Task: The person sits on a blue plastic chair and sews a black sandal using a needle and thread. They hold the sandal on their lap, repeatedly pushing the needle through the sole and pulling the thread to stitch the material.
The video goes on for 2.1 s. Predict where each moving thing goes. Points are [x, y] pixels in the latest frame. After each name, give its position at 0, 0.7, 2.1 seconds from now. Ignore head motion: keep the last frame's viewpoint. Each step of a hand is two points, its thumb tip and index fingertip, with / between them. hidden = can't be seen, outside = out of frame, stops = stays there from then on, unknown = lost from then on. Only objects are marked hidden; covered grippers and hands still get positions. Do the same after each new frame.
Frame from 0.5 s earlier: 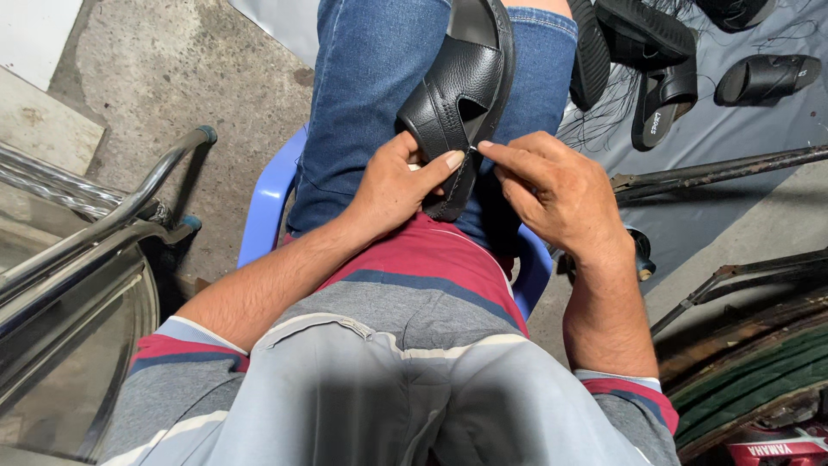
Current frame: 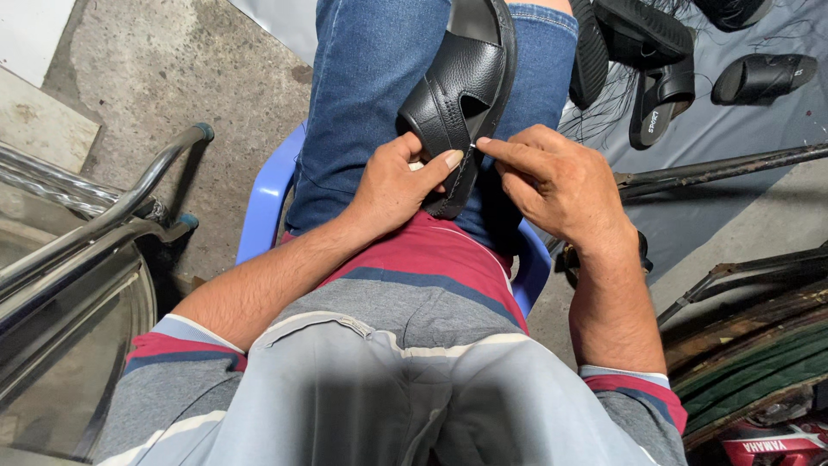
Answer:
left hand: [457, 156]/[452, 153] [452, 167]/[452, 160] [441, 168]/[431, 163]

